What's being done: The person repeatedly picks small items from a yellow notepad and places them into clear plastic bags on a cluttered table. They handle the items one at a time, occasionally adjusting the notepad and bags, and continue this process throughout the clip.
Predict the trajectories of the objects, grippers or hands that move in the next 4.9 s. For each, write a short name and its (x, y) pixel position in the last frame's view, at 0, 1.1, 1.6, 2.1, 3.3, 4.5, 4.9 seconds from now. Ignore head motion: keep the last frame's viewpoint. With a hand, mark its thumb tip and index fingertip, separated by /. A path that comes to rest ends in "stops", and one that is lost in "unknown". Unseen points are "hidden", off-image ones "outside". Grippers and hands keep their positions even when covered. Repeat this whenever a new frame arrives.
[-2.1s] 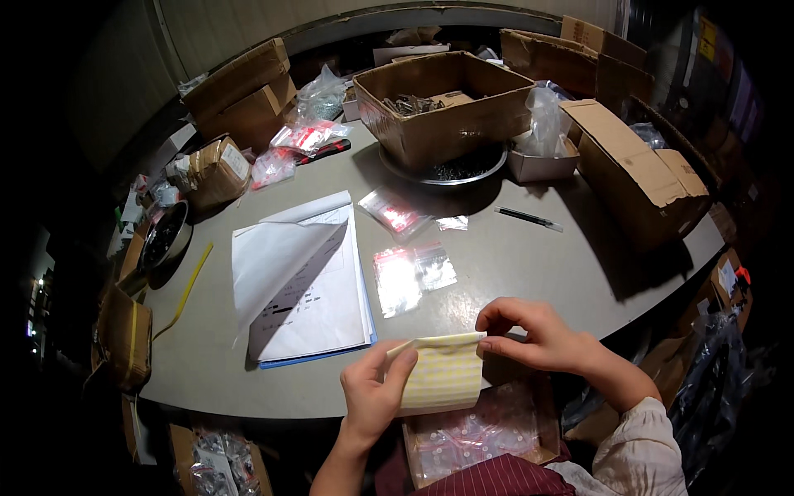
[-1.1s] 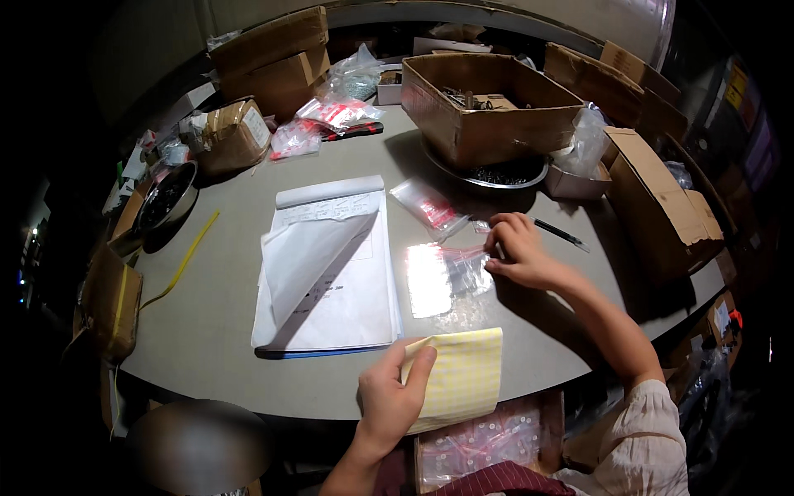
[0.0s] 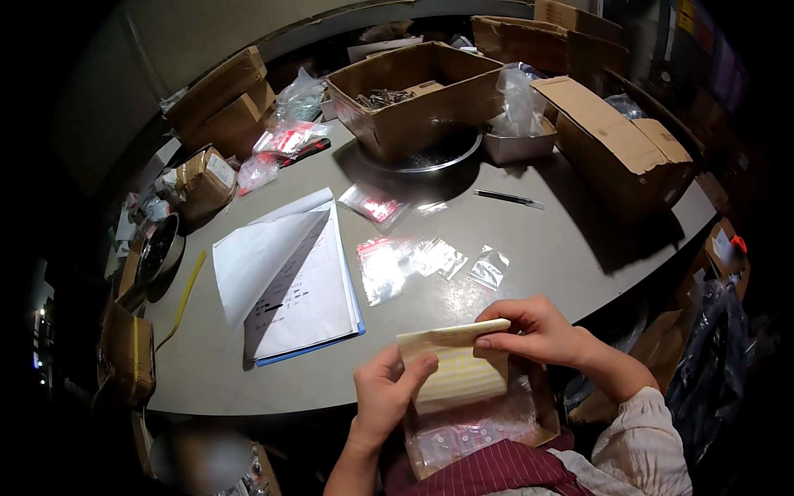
yellow sticker sheet: (458, 366) (462, 362) (455, 369) (465, 361) (509, 364) (467, 413) (458, 373)
small clear zip bag: (488, 267) (488, 267) (488, 267) (471, 287) hidden hidden hidden
small clear zip bag: (442, 258) (442, 258) (442, 258) (442, 258) (422, 253) hidden hidden
left hand: (428, 361)/(426, 355) (439, 340)/(441, 330) (432, 334)/(428, 326) (452, 321)/(446, 312) (481, 356)/(472, 347) (438, 402)/(442, 393) (434, 361)/(429, 356)
right hand: (480, 345)/(474, 333) (474, 333)/(465, 317) (479, 339)/(467, 327) (504, 304)/(504, 299) (447, 258)/(447, 242) (494, 382)/(490, 371) (491, 345)/(469, 323)

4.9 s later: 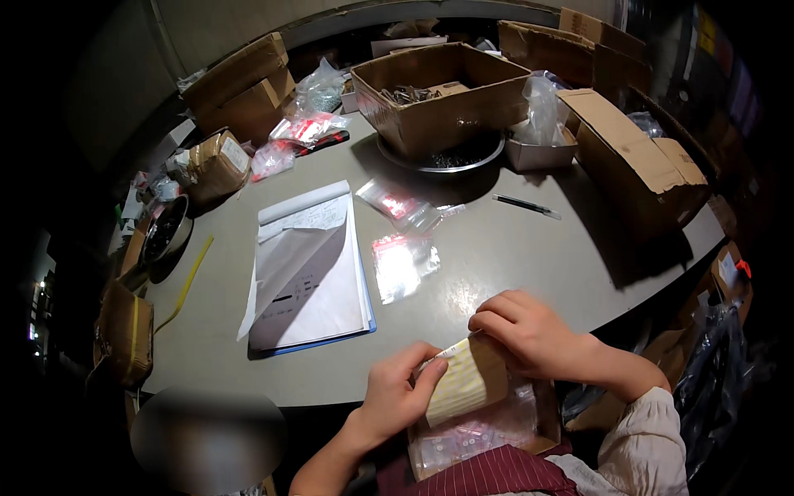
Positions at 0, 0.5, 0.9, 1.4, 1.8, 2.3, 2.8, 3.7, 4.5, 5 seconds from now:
yellow sticker sheet: (466, 378) (458, 380) (470, 349) (495, 359) (492, 357) (491, 355) (421, 371) (419, 371) (439, 357) (429, 376)
small clear zip bag: (423, 255) (423, 255) (423, 255) (446, 262) (442, 258) (450, 257) hidden hidden hidden hidden
small clear zip bag: hidden hidden hidden hidden hidden hidden hidden (426, 267) (460, 269) (485, 247)
left hand: (444, 364)/(438, 359) (440, 351)/(430, 353) (443, 308)/(433, 294) (471, 334)/(461, 317) (471, 330)/(462, 313) (471, 329)/(461, 314) (383, 331)/(389, 321) (392, 331)/(393, 331) (399, 339)/(407, 325) (410, 339)/(401, 319)
right hand: (501, 352)/(482, 329) (491, 350)/(477, 332) (501, 288)/(499, 280) (468, 264)/(471, 262) (462, 254)/(464, 240) (464, 253)/(461, 232) (514, 403)/(495, 394) (468, 320)/(459, 313) (450, 283)/(443, 262) (436, 337)/(428, 323)

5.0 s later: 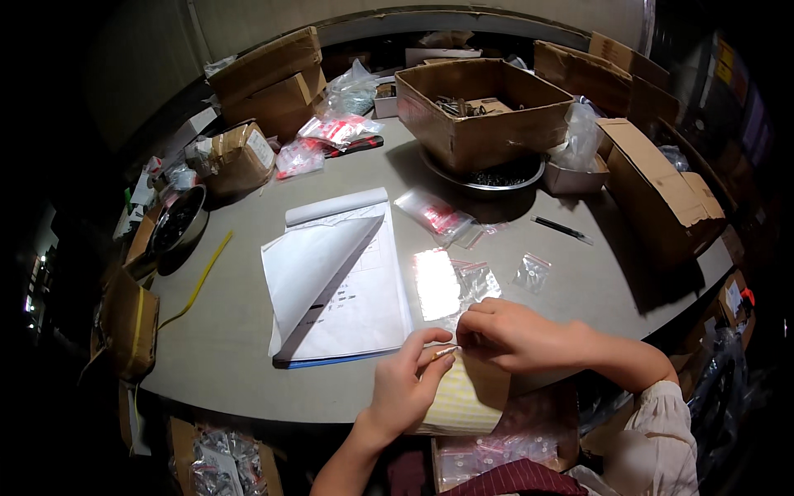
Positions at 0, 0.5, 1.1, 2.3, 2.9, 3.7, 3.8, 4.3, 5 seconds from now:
yellow sticker sheet: (466, 394) (461, 392) (465, 386) (467, 399) (493, 401) (482, 379) (483, 380) (480, 374) (486, 386)
small clear zip bag: (476, 281) (476, 281) (462, 265) hidden hidden hidden hidden hidden hidden
small clear zip bag: hidden hidden hidden (444, 284) (444, 284) (432, 279) (448, 272) (537, 335) hidden
left hand: (450, 356)/(443, 336) (438, 351)/(431, 345) (435, 347)/(429, 336) (421, 369)/(419, 357) (472, 368)/(465, 366) (449, 344)/(440, 348) (450, 345)/(441, 348) (441, 347)/(435, 350) (452, 355)/(445, 346)
right hand: (475, 355)/(468, 341) (479, 322)/(478, 314) (466, 276)/(470, 267) (571, 407)/(553, 405) (495, 372)/(496, 357) (447, 279)/(447, 270) (454, 270)/(460, 260) (537, 339)/(538, 323) (479, 345)/(483, 331)

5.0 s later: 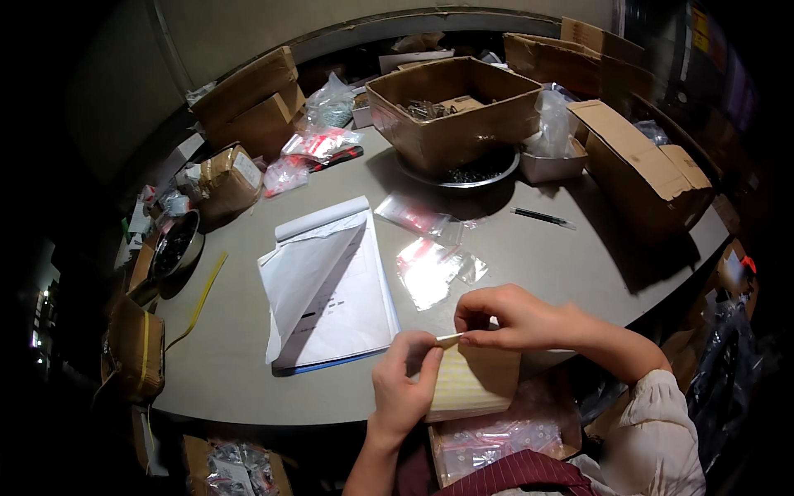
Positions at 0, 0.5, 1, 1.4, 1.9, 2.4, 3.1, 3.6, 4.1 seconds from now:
yellow sticker sheet: (474, 378) (472, 376) (477, 375) (477, 374) (475, 372) (468, 394) (478, 377) (481, 370) (484, 372)
small clear zip bag: (471, 269) (470, 254) (469, 243) (474, 273) (466, 276) hidden hidden hidden hidden
small clear zip bag: hidden hidden hidden hidden hidden (437, 265) (437, 265) (430, 264) (491, 272)
left hand: (438, 350)/(431, 343) (434, 346)/(429, 345) (441, 348)/(434, 344) (439, 347)/(433, 342) (435, 344)/(430, 338) (422, 352)/(418, 345) (441, 353)/(439, 344) stops
right hand: (463, 339)/(467, 326) (467, 309)/(464, 299) (481, 246)/(483, 244) (495, 273)/(495, 265) (475, 277)/(481, 264) (532, 395)/(521, 381) (457, 348)/(456, 333) (465, 274)/(462, 268) (504, 267)/(505, 262)

